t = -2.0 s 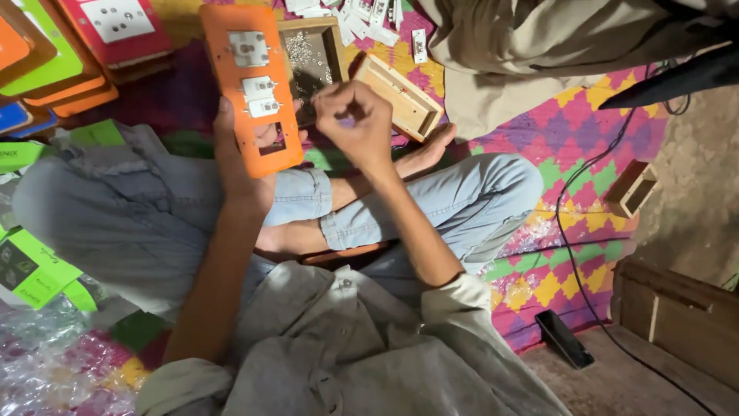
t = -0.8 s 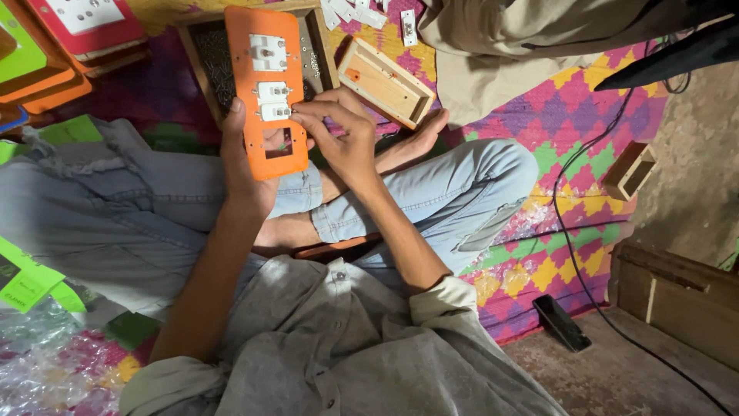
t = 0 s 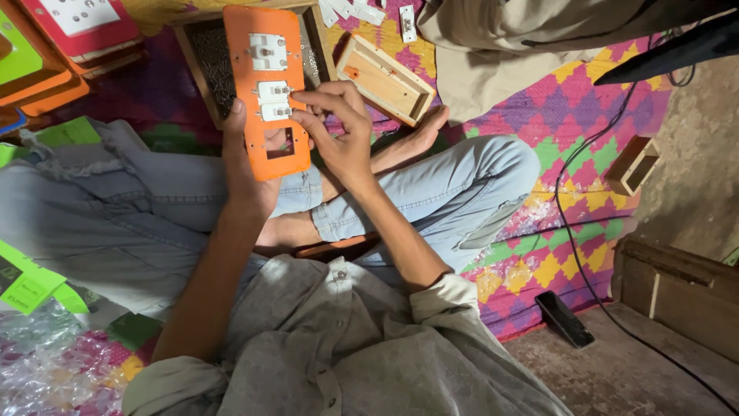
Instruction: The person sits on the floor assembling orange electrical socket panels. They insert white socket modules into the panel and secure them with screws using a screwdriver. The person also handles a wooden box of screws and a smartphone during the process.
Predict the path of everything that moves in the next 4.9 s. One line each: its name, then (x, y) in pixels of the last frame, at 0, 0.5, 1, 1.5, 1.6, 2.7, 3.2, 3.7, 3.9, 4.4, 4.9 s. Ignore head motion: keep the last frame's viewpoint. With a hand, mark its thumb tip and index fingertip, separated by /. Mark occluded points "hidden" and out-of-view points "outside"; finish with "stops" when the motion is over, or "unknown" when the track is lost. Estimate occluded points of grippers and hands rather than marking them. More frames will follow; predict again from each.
orange socket panel: (267, 92) (246, 80) (228, 73) (227, 73) (228, 73) (227, 70) (228, 72) (245, 70) (296, 77) (286, 77) (272, 98)
left hand: (233, 105)/(274, 93) (210, 99)/(250, 79) (191, 90)/(246, 68) (188, 91)/(243, 67) (188, 91)/(241, 65) (186, 90)/(237, 63) (187, 90)/(238, 63) (248, 96)/(250, 76) (306, 126)/(255, 80) (254, 90)/(241, 66) (265, 98)/(230, 98)
right hand: (297, 116)/(299, 104) (288, 128)/(296, 98) (269, 138)/(275, 99) (270, 139)/(279, 99) (269, 139)/(277, 106) (266, 139)/(275, 97) (267, 139)/(277, 96) (299, 111)/(296, 72) (320, 87)/(316, 67) (323, 86)/(319, 72) (300, 105)/(310, 85)

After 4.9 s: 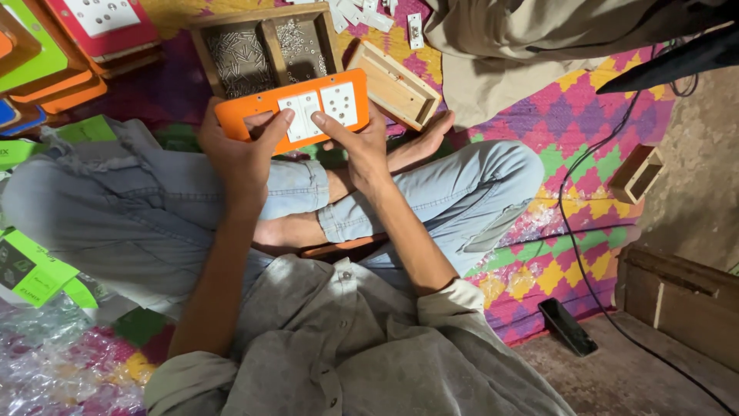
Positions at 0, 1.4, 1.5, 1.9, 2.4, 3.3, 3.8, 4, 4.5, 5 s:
orange socket panel: (293, 112) (325, 137) (322, 127) (322, 121) (305, 157) (306, 154) (308, 148) (313, 142) (312, 138) (307, 138)
left hand: (288, 113)/(254, 112) (298, 131)/(286, 127) (290, 124)/(276, 121) (298, 127)/(262, 104) (324, 187)/(300, 130) (318, 174)/(296, 122) (318, 166)/(296, 113) (319, 161)/(300, 111) (320, 158)/(295, 104) (317, 160)/(292, 111)
right hand: (320, 119)/(329, 100) (376, 92)/(369, 88) (376, 97)/(371, 92) (377, 98)/(365, 100) (343, 128)/(332, 132) (367, 126)/(372, 117) (396, 91)/(413, 69) outside outside outside

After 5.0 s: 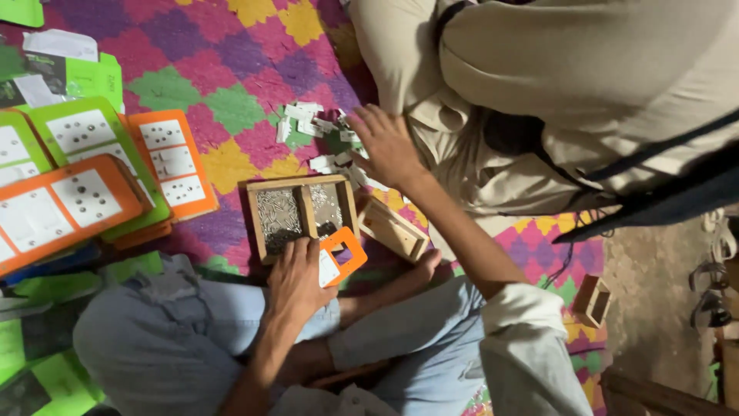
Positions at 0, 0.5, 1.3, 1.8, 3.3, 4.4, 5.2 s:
orange socket panel: (326, 263) (327, 269) (324, 260) (323, 254) (333, 252) (335, 254) (339, 253)
white socket module: hidden hidden hidden outside (365, 239) (352, 244) (360, 242)
left hand: (333, 283)/(315, 240) (340, 281)/(314, 247) (301, 245)/(272, 211) (328, 263)/(301, 228) (340, 279)/(330, 225) (344, 275)/(334, 226) (353, 257)/(336, 232)
right hand: (351, 158)/(350, 116) (257, 79)/(272, 27) outside (263, 6)/outside (361, 248)/(375, 217) (352, 247)/(353, 229) (361, 250)/(363, 226)

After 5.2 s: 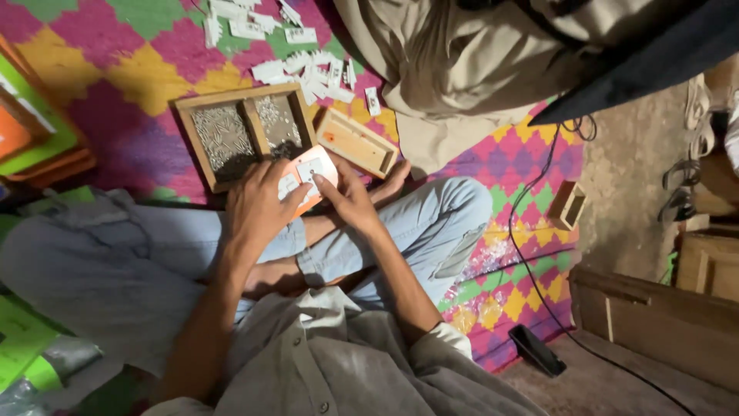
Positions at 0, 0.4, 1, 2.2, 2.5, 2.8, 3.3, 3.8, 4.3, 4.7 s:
orange socket panel: (294, 185) (294, 183) (298, 192) (304, 211) (303, 213) (304, 212) (314, 218) stops
white socket module: (316, 171) (314, 174) (326, 185) (332, 208) (331, 210) stops
divided wooden screw box: (247, 135) (247, 135) (247, 135) (252, 139) (253, 139) (253, 119) (266, 137) (274, 132) (219, 126) (252, 118)
left hand: (308, 188)/(287, 162) (316, 199)/(287, 158) (316, 220)/(296, 163) (320, 225)/(310, 188) (324, 230)/(310, 190) (332, 230)/(311, 188) (319, 240)/(322, 189) stops
right hand: (317, 179)/(319, 154) (318, 177)/(319, 155) (353, 156)/(336, 152) (301, 179)/(246, 111) (298, 181)/(258, 116) (296, 172)/(266, 101) (327, 192)/(293, 121) (336, 191)/(318, 120) (310, 180)/(258, 113) (337, 180)/(305, 105)

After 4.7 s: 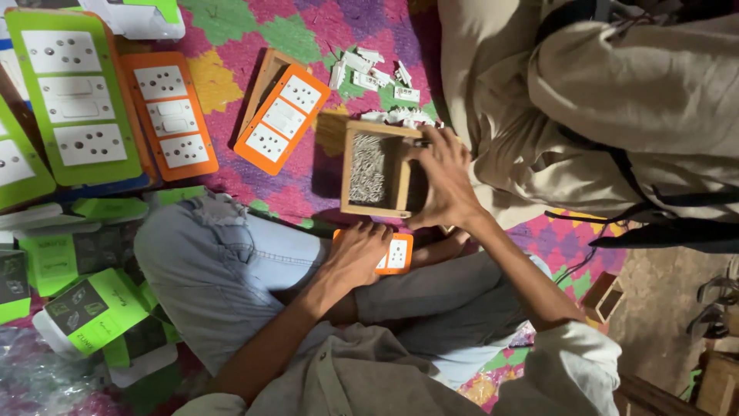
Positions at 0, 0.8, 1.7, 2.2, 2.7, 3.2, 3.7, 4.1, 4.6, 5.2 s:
orange socket panel: (373, 252) (374, 251) (382, 247) (385, 247) (385, 247) (386, 245) (388, 250) (388, 245) stops
divided wooden screw box: (393, 171) outside outside stops
orange socket panel with wooden base: (282, 119) (282, 119) (278, 114) (279, 100) (253, 18) outside hidden hidden hidden hidden
orange socket board: (171, 116) (171, 116) (171, 116) (171, 116) (171, 116) (171, 116) (163, 88) outside outside outside
green socket board: (75, 98) (75, 98) (75, 98) (75, 98) (75, 98) (75, 98) (75, 98) (75, 98) (75, 98) (104, 21)
left hand: (372, 274)/(385, 228) (383, 270)/(387, 231) (382, 264)/(389, 233) (381, 271)/(390, 238) (380, 271)/(389, 236) (379, 269)/(388, 242) (387, 272)/(392, 243) (382, 262)/(392, 235) (390, 266)/(394, 237) (394, 264)/(400, 228)
right hand: (413, 227)/(406, 156) (360, 47)/outside (294, 99)/(237, 90) (294, 96)/(251, 80) (292, 53)/outside (210, 106)/outside (197, 161)/(143, 49) outside (144, 197)/(42, 118) (132, 93)/outside

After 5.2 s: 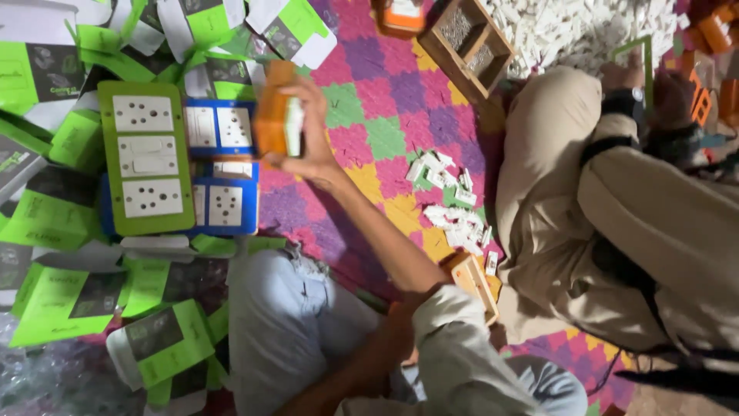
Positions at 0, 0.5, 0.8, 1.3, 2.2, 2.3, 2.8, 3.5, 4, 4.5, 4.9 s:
green socket board: (283, 116) (356, 15) (353, 15) (353, 15) hidden hidden hidden hidden hidden hidden hidden
green socket board: (147, 156) (147, 156) (147, 156) (216, 159) (370, 51) (358, 32) (358, 32) hidden hidden hidden hidden
blue socket board: (202, 127) (202, 127) (202, 127) (202, 127) (202, 127) (202, 127) (222, 124) (369, 109) (372, 28) hidden hidden
blue socket board: (194, 205) (194, 205) (194, 205) (194, 205) (194, 205) (194, 205) (194, 205) (194, 205) (194, 205) (306, 150) (361, 146)
left hand: (422, 354)/(434, 318) (418, 340)/(426, 324) (421, 340)/(430, 323) (416, 344)/(431, 321) (423, 343)/(430, 322) (425, 337)/(430, 317) (433, 337)/(442, 323) (423, 344)/(430, 322) (425, 339)/(432, 317) (423, 342)/(438, 318) (418, 349)/(426, 316)
right hand: (261, 160)/(282, 84) (345, 62)/(338, 3) (261, 98)/(220, 57) (244, 183)/(206, 129) (369, 88)/(405, 50) (346, 56)/(371, 29) (258, 163)/(249, 97) (362, 166)/(390, 114) (267, 195)/(256, 137) (323, 195)/(335, 153) (357, 193)/(376, 134)

